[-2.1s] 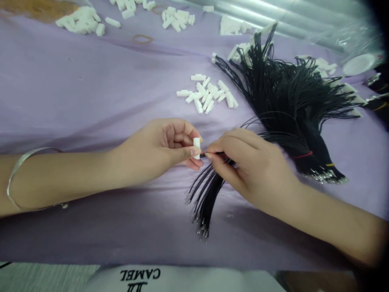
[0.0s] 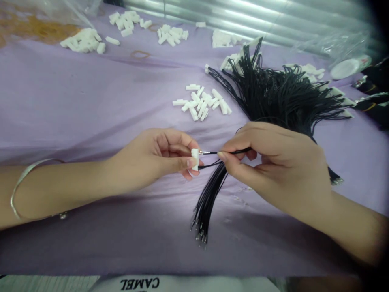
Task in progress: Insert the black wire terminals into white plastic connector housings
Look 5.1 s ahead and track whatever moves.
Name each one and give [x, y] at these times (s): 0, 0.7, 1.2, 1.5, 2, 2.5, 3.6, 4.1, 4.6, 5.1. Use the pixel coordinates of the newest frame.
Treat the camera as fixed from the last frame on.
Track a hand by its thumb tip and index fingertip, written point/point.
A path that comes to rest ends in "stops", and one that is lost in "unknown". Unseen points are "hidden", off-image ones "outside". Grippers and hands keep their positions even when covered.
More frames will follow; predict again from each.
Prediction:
small bunch of black wires: [218, 158] [216, 159] [213, 161] [211, 161] [210, 162] [210, 163] [211, 160] [211, 161] [209, 156] [212, 154]
left hand: [201, 163]/[204, 159] [202, 166]/[202, 163] [199, 166]/[199, 162] [199, 167]/[199, 163] [200, 167]/[200, 163] [199, 168]/[198, 163] [199, 165]/[200, 161] [199, 165]/[199, 162] [199, 161]/[198, 156] [200, 161]/[197, 152]
right hand: [225, 153]/[224, 160] [223, 155]/[222, 161] [220, 157]/[217, 161] [215, 158]/[214, 161] [212, 162]/[212, 163] [212, 163]/[216, 171] [217, 157]/[210, 163] [211, 160]/[206, 161] [213, 155]/[211, 157] [227, 155]/[222, 160]

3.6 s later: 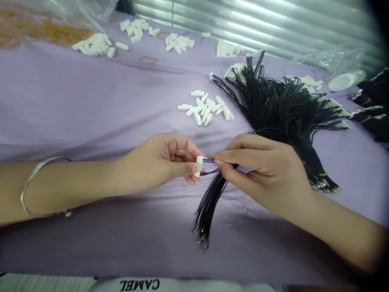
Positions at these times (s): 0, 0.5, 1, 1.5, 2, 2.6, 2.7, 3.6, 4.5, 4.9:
white plastic connector housing: [199, 165] [200, 166] [199, 162] [198, 160] [198, 165] [199, 138] [203, 130] [196, 160] stops
small bunch of black wires: [215, 164] [214, 165] [213, 161] [216, 158] [211, 164] [223, 141] [225, 136] [217, 161] [214, 160] [213, 159]
loose black wires with metal terminals: [209, 203] [209, 203] [209, 203] [209, 203] [209, 203] [208, 215] [212, 217] [212, 204] stops
left hand: [203, 168]/[204, 165] [203, 169]/[204, 166] [203, 165]/[203, 160] [204, 165]/[201, 155] [206, 172]/[203, 164] [203, 142]/[208, 129] [202, 146]/[212, 121] [203, 167]/[206, 168] stops
right hand: [221, 162]/[214, 167] [215, 165]/[210, 165] [217, 160]/[215, 161] [231, 160]/[227, 164] [216, 161]/[210, 164] [206, 204]/[208, 209] [209, 203]/[209, 209] [226, 170]/[228, 176] [226, 167]/[214, 168] [217, 168]/[217, 173]

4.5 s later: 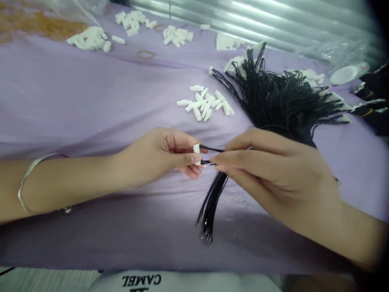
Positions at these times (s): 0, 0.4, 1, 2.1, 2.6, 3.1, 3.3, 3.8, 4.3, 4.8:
small bunch of black wires: [214, 155] [213, 154] [208, 154] [213, 154] [210, 154] [221, 150] [221, 150] [215, 158] stops
loose black wires with metal terminals: [211, 198] [211, 198] [211, 198] [211, 198] [211, 198] [210, 205] [210, 206] [213, 199] stops
left hand: [205, 161]/[207, 165] [204, 160]/[204, 163] [206, 162]/[207, 167] [202, 157]/[209, 159] [204, 159]/[209, 160] [205, 158]/[207, 159] [206, 158]/[209, 158] [205, 162]/[211, 169] [205, 163]/[208, 171] [205, 160]/[207, 170]
right hand: [226, 161]/[214, 163] [217, 163]/[217, 168] [208, 162]/[208, 167] [222, 159]/[220, 162] [215, 159]/[213, 166] [211, 199]/[211, 201] [213, 196]/[206, 197] [222, 162]/[223, 168] [225, 156]/[226, 164] [225, 159]/[226, 166]

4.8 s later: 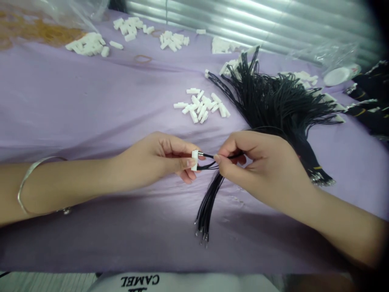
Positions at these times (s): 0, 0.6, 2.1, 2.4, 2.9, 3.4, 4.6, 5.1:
white plastic connector housing: [194, 160] [194, 161] [193, 155] [193, 157] [193, 157] [192, 157] [194, 159] [207, 161]
small bunch of black wires: [211, 161] [211, 162] [216, 153] [210, 156] [211, 156] [209, 157] [207, 158] [228, 156]
left hand: [201, 162]/[203, 171] [198, 164]/[200, 172] [199, 159]/[201, 149] [200, 161]/[203, 160] [198, 161]/[203, 164] [201, 162]/[204, 166] [201, 163]/[206, 167] [204, 179]/[218, 154]
right hand: [221, 160]/[222, 167] [222, 160]/[221, 166] [215, 191]/[209, 196] [221, 159]/[220, 164] [223, 156]/[222, 161] [222, 162]/[220, 166] [218, 159]/[214, 160] [226, 156]/[219, 149]

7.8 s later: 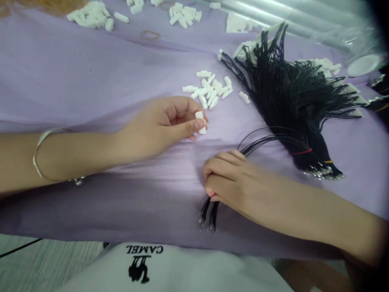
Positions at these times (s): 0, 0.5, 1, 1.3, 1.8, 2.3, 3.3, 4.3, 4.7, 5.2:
white plastic connector housing: [201, 122] [204, 136] [203, 135] [202, 136] [203, 137] [203, 137] [203, 139] [203, 140] [202, 143] [202, 140]
small bunch of black wires: hidden [225, 146] [225, 145] [225, 145] [224, 145] [225, 147] [224, 146] [221, 150] [218, 149] [222, 147]
loose black wires with metal terminals: [210, 201] [211, 187] stops
left hand: [208, 124]/[204, 130] [210, 138]/[211, 141] [208, 138]/[210, 142] [207, 139]/[210, 142] [207, 140]/[209, 144] [209, 139]/[210, 142] [208, 140]/[209, 144] [207, 142]/[208, 147] [207, 146]/[207, 149] [208, 141]/[208, 146]
right hand: [214, 194]/[219, 200] [226, 148]/[227, 152] [227, 147]/[230, 153] [228, 148]/[231, 154] [228, 148]/[230, 154] [229, 149]/[231, 154] [229, 150]/[230, 153] [227, 152]/[226, 155] [221, 151]/[220, 154] [235, 150]/[235, 156]

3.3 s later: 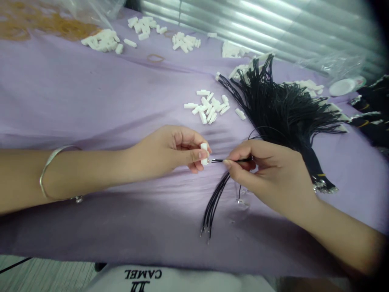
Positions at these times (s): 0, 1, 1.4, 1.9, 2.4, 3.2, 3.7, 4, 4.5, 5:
white plastic connector housing: [204, 154] [204, 155] [203, 158] [203, 155] [204, 156] [203, 148] [204, 153] [207, 163] stops
loose black wires with metal terminals: [213, 200] [213, 200] [213, 200] [213, 200] [213, 200] [209, 208] [219, 204] [219, 194] stops
left hand: [209, 155]/[210, 159] [209, 157]/[209, 161] [208, 161]/[209, 163] [209, 156]/[209, 161] [207, 158]/[208, 162] [210, 152]/[206, 157] [209, 155]/[210, 160] [211, 169]/[212, 167] [209, 169]/[213, 171] [211, 171]/[211, 172]
right hand: [229, 164]/[230, 168] [227, 166]/[226, 169] [222, 166]/[221, 168] [234, 165]/[236, 172] [229, 169]/[229, 175] [217, 209]/[214, 210] [228, 194]/[219, 194] [238, 170]/[241, 179] [234, 164]/[234, 171] [236, 168]/[234, 172]

